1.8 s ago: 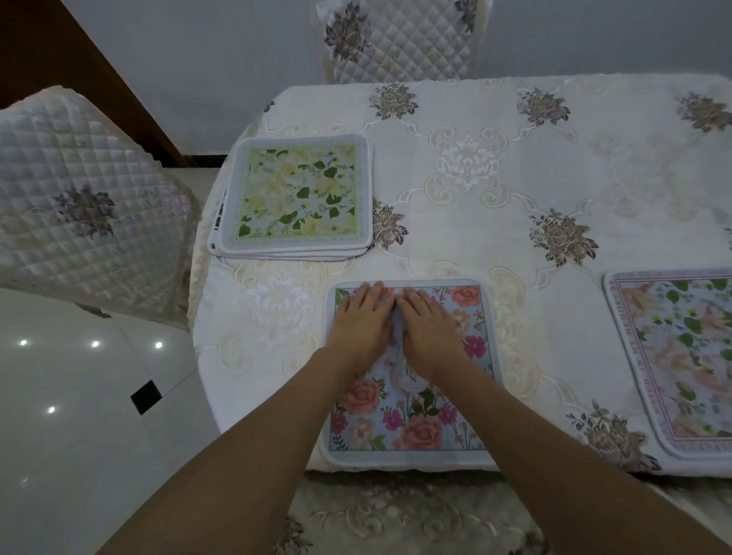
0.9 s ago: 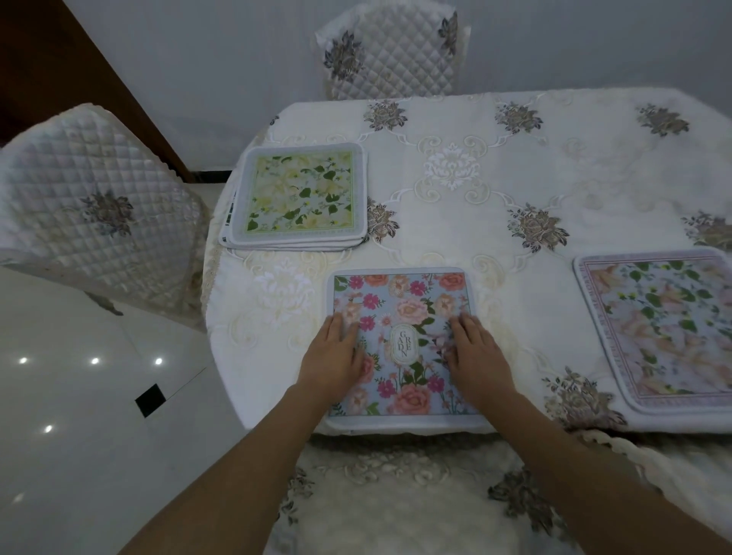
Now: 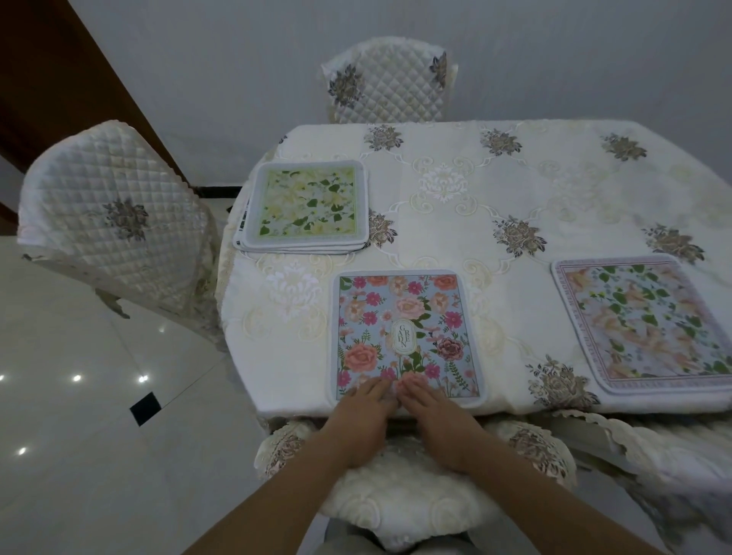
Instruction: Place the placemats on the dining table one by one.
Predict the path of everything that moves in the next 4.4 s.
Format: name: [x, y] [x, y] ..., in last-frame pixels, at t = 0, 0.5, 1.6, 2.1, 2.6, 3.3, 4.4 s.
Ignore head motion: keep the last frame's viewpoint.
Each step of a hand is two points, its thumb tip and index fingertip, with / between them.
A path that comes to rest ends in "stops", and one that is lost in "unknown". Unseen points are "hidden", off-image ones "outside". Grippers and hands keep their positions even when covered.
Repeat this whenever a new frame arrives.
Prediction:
left hand: [382, 413]/[399, 381] [359, 401]/[363, 376] [382, 296]/[381, 272] [391, 275]/[390, 276] [328, 262]/[306, 244] [146, 280]/[117, 246] outside
right hand: [423, 417]/[398, 377] [450, 411]/[449, 370] [407, 293]/[407, 270] [399, 290]/[397, 276] [369, 269]/[375, 240] [211, 277]/[225, 229] [30, 240]/[51, 212]

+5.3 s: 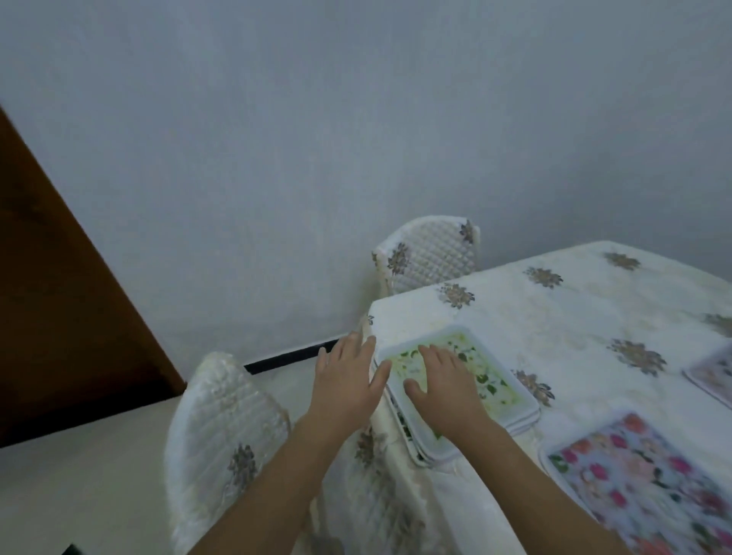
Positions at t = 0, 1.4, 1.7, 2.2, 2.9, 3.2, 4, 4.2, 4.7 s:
left hand: [385, 358]/[372, 331] outside outside outside [168, 189]/[177, 180] [230, 185]/[244, 180] [374, 176]/[393, 177] [404, 175]/[420, 177] [478, 218]/[502, 219]
right hand: [406, 373]/[422, 341] outside outside outside/[25, 232] [177, 197]/[202, 186] [241, 189]/[264, 181] [385, 190]/[407, 189] [413, 186]/[437, 184] [474, 224]/[496, 231]

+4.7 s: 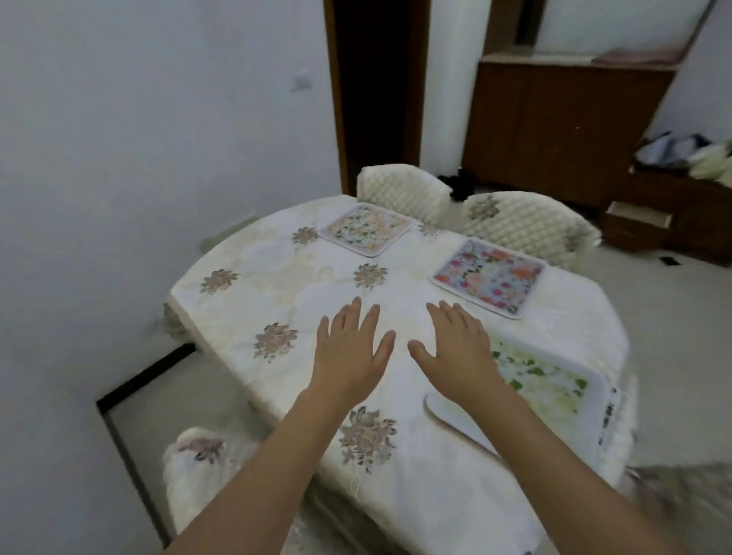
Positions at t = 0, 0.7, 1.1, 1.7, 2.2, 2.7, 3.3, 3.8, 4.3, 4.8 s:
green and yellow floral placemat: [528, 392] [528, 392] [528, 392] [528, 392] [528, 392] [528, 392] [528, 392] [463, 370] [365, 336] [299, 302]
left hand: [390, 331]/[375, 302] [434, 360]/[431, 332] [402, 337]/[408, 312] [395, 327]/[412, 309] [453, 364]/[455, 348] [469, 383]/[458, 374] [452, 370]/[456, 352] [408, 346]/[417, 338] [309, 322]/[317, 315] [248, 288]/[255, 282]
right hand: [411, 333]/[432, 297] [466, 370]/[499, 346] [440, 355]/[475, 335] [422, 346]/[470, 331] [491, 393]/[528, 379] [544, 440]/[572, 433] [563, 450]/[604, 433] [512, 403]/[532, 377] [394, 355]/[413, 331] [311, 315]/[332, 293]

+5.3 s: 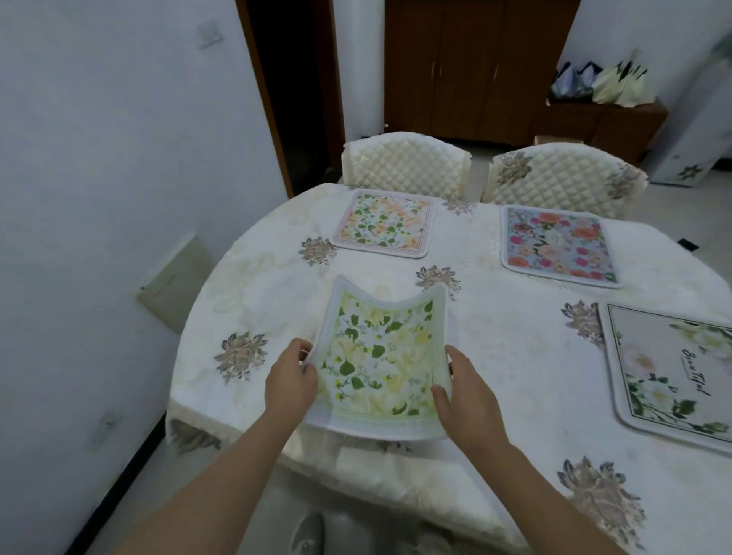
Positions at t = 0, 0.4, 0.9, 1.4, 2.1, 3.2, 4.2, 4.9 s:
green and yellow floral placemat: [377, 362] [337, 364] [333, 371] [325, 381] stops
left hand: [307, 364]/[314, 353] [268, 357]/[271, 347] [251, 382]/[260, 368] [238, 396]/[247, 381] [308, 342]/[314, 318] [314, 334]/[324, 316] [308, 341]/[316, 321] [271, 402]/[286, 379]
right hand: [436, 383]/[447, 345] [377, 396]/[392, 371] [374, 431]/[396, 399] [362, 442]/[386, 411] [322, 355]/[342, 337] [336, 339]/[355, 320] [352, 358]/[373, 333] [324, 429]/[353, 400]

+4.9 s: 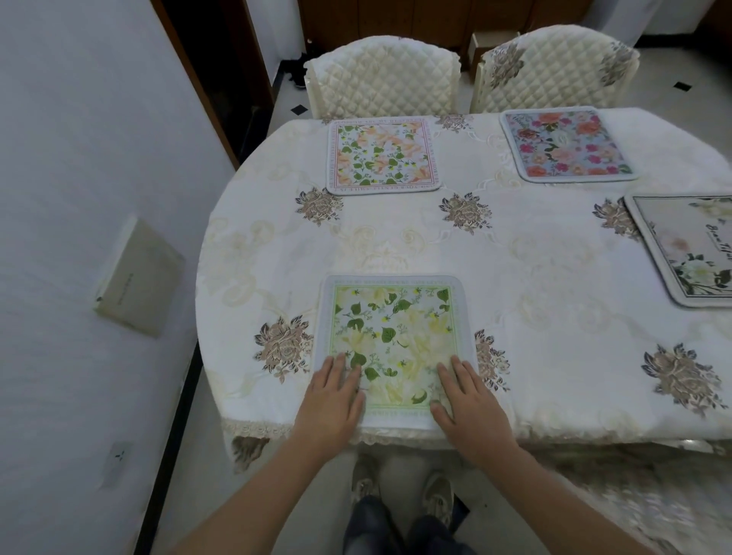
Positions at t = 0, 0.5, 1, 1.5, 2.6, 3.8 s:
left hand: [362, 389]/[356, 359] [373, 413]/[377, 389] [359, 449]/[368, 417] [343, 421]/[344, 401] [372, 292]/[369, 273] [392, 301]/[375, 278]
right hand: [437, 399]/[441, 359] [411, 425]/[409, 386] [431, 474]/[419, 426] [441, 425]/[446, 385] [406, 295]/[411, 269] [431, 313]/[437, 285]

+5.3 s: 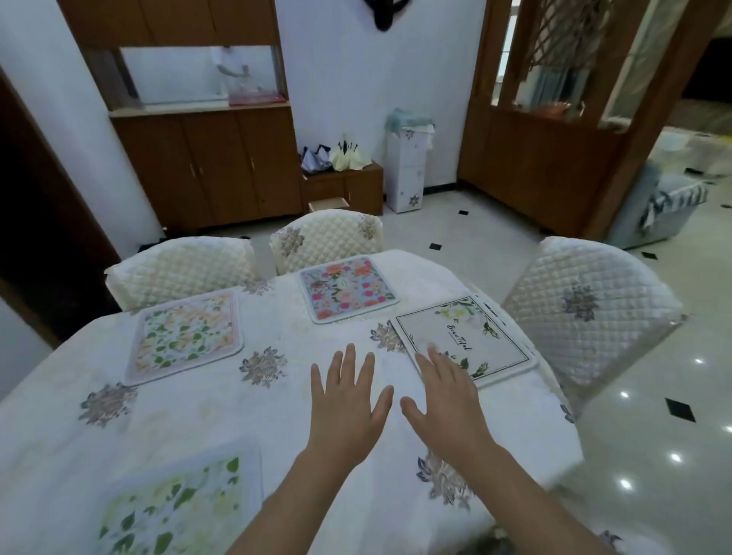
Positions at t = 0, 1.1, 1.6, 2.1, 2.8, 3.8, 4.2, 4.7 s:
white floral placemat with black border: [461, 340] [461, 340] [461, 340] [451, 352] [425, 372] [393, 399] [385, 404] [384, 406]
left hand: [390, 384]/[369, 346] [411, 364]/[384, 344] [458, 373]/[439, 363] [437, 371]/[428, 358] [401, 399]/[395, 382] [438, 446]/[408, 417] [421, 436]/[388, 419] [392, 436]/[367, 423]
right hand: [404, 389]/[420, 347] [454, 360]/[459, 328] [497, 356]/[500, 337] [508, 358]/[510, 338] [485, 389]/[478, 369] [455, 396]/[448, 374] [460, 402]/[456, 387] [459, 405]/[449, 381]

